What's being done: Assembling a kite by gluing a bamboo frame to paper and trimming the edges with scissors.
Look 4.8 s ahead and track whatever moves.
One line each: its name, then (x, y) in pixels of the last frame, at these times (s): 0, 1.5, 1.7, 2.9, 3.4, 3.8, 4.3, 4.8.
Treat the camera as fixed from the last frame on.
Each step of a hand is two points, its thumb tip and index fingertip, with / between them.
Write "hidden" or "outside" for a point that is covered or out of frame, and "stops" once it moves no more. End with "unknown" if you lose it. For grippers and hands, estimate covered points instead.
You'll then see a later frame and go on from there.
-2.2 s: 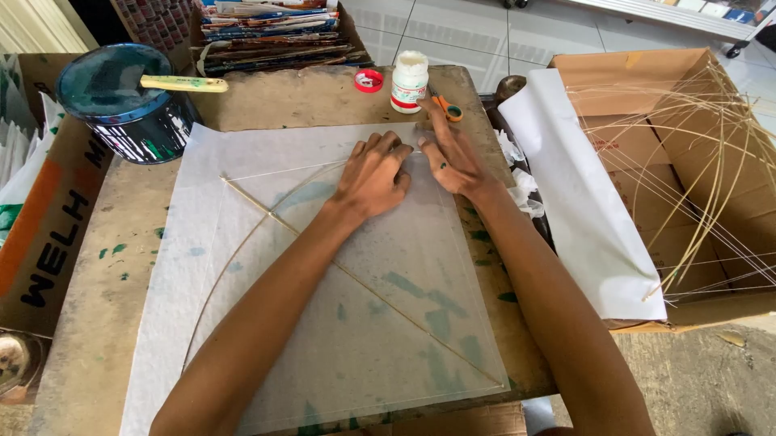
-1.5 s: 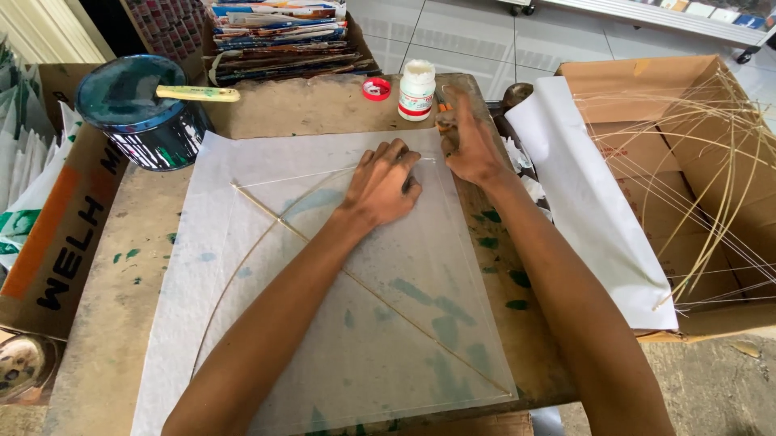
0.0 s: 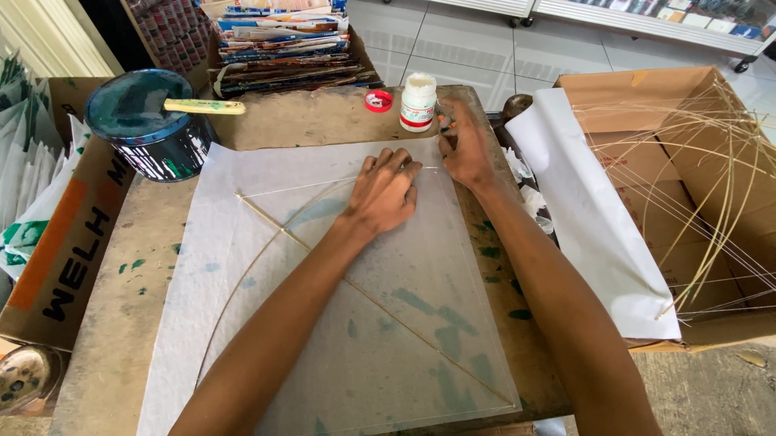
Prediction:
left hand: (406, 187)/(417, 171) (405, 188)/(418, 174) (405, 188)/(417, 172) (417, 198)/(418, 171) (419, 201)/(418, 174) (419, 200)/(418, 176) (419, 199)/(417, 180) (420, 199)/(415, 187)
right hand: (441, 140)/(438, 101) (445, 131)/(454, 98) (444, 132)/(452, 99) (444, 134)/(443, 109) (444, 134)/(443, 109) (445, 135)/(443, 109) (444, 137)/(442, 109) (438, 147)/(448, 114)

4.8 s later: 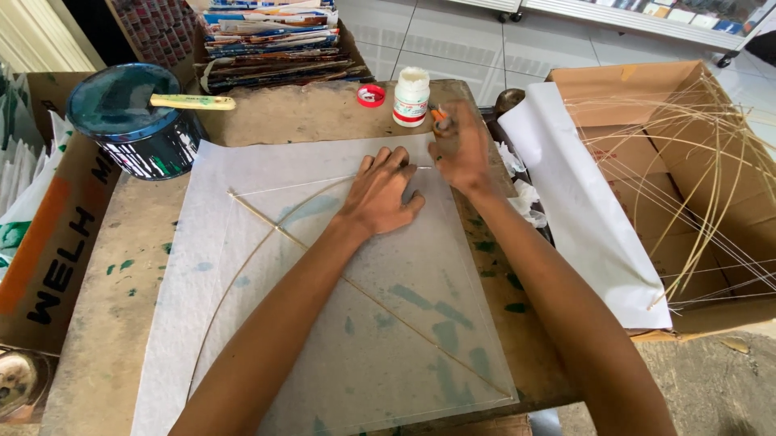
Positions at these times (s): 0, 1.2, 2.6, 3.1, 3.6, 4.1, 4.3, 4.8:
left hand: (416, 195)/(411, 183) (418, 195)/(411, 181) (418, 196)/(413, 178) (414, 196)/(412, 169) (408, 195)/(411, 162) stops
right hand: (433, 142)/(443, 109) (445, 182)/(434, 125) (441, 183)/(425, 134) (440, 182)/(425, 132) (441, 185)/(425, 138) (440, 185)/(425, 133) (437, 184)/(423, 132) (432, 181)/(425, 133)

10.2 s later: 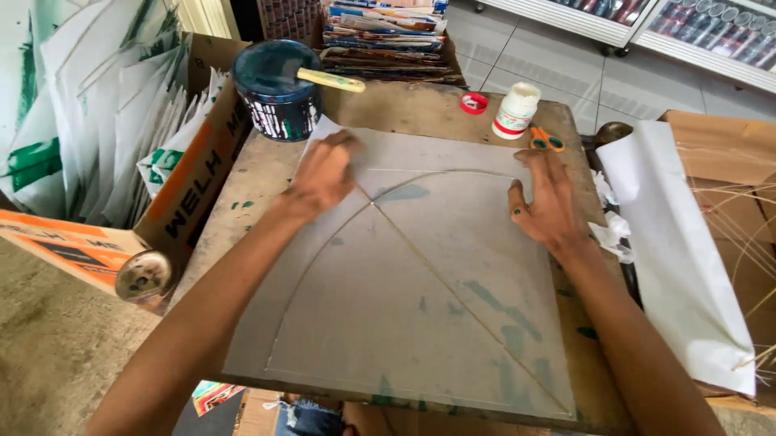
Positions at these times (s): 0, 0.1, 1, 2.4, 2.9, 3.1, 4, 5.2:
left hand: (346, 173)/(359, 157) (326, 180)/(346, 162) (314, 185)/(331, 166) (313, 242)/(302, 241) (326, 247)/(317, 242) (343, 233)/(337, 224) (307, 150)/(311, 138) (315, 129)/(321, 129)
right hand: (516, 180)/(516, 157) (489, 193)/(484, 166) (363, 186)/(359, 158) (339, 224)/(323, 195) (382, 194)/(359, 167) (407, 187)/(387, 158) (368, 139)/(363, 110) (398, 129)/(392, 95)

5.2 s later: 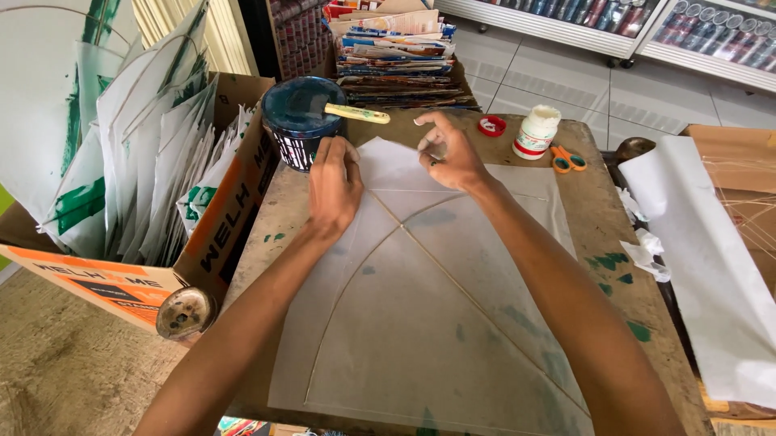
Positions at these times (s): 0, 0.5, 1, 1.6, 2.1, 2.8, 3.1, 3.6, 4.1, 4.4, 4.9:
left hand: (345, 162)/(352, 163) (340, 158)/(348, 159) (328, 164)/(332, 160) (328, 161)/(325, 152) (326, 160)/(323, 153) (326, 172)/(326, 157) (329, 169)/(326, 159) (333, 172)/(331, 160) (333, 180)/(332, 160) stops
right hand: (423, 156)/(416, 124) (447, 155)/(439, 129) (453, 160)/(442, 132) (470, 154)/(458, 116) (475, 156)/(461, 115) (477, 159)/(467, 116) (516, 168)/(501, 133) (534, 167)/(523, 128) (527, 164)/(526, 124) (531, 161)/(531, 120) (532, 155)/(533, 111)

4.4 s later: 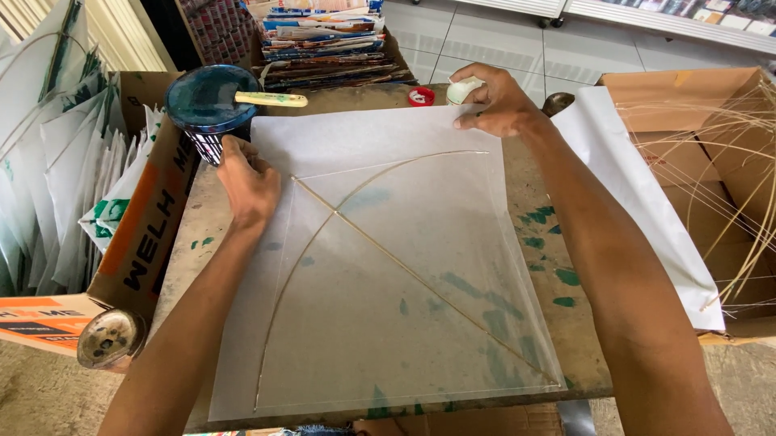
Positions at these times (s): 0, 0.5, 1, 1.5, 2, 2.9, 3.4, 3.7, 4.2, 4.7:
white paper kite with bamboo frame: (381, 251) (381, 248) (382, 249) (389, 256) (394, 248) (389, 245) (389, 246) (383, 244) (395, 243) (428, 267)
left hand: (256, 175)/(253, 155) (258, 176)/(254, 154) (262, 174)/(258, 154) (409, 141)/(407, 109) (436, 112)/(440, 117) (433, 97)/(436, 104) (431, 96)/(435, 101) (429, 92)/(432, 98) (424, 92)/(426, 98) (441, 131)/(450, 125)
right hand: (455, 129)/(450, 87) (454, 122)/(450, 78) (456, 122)/(452, 80) (458, 131)/(457, 86) (489, 140)/(499, 99) (496, 118)/(510, 82) (494, 116)/(508, 78) (491, 113)/(507, 76) (495, 105)/(511, 74) (518, 146)/(540, 98)

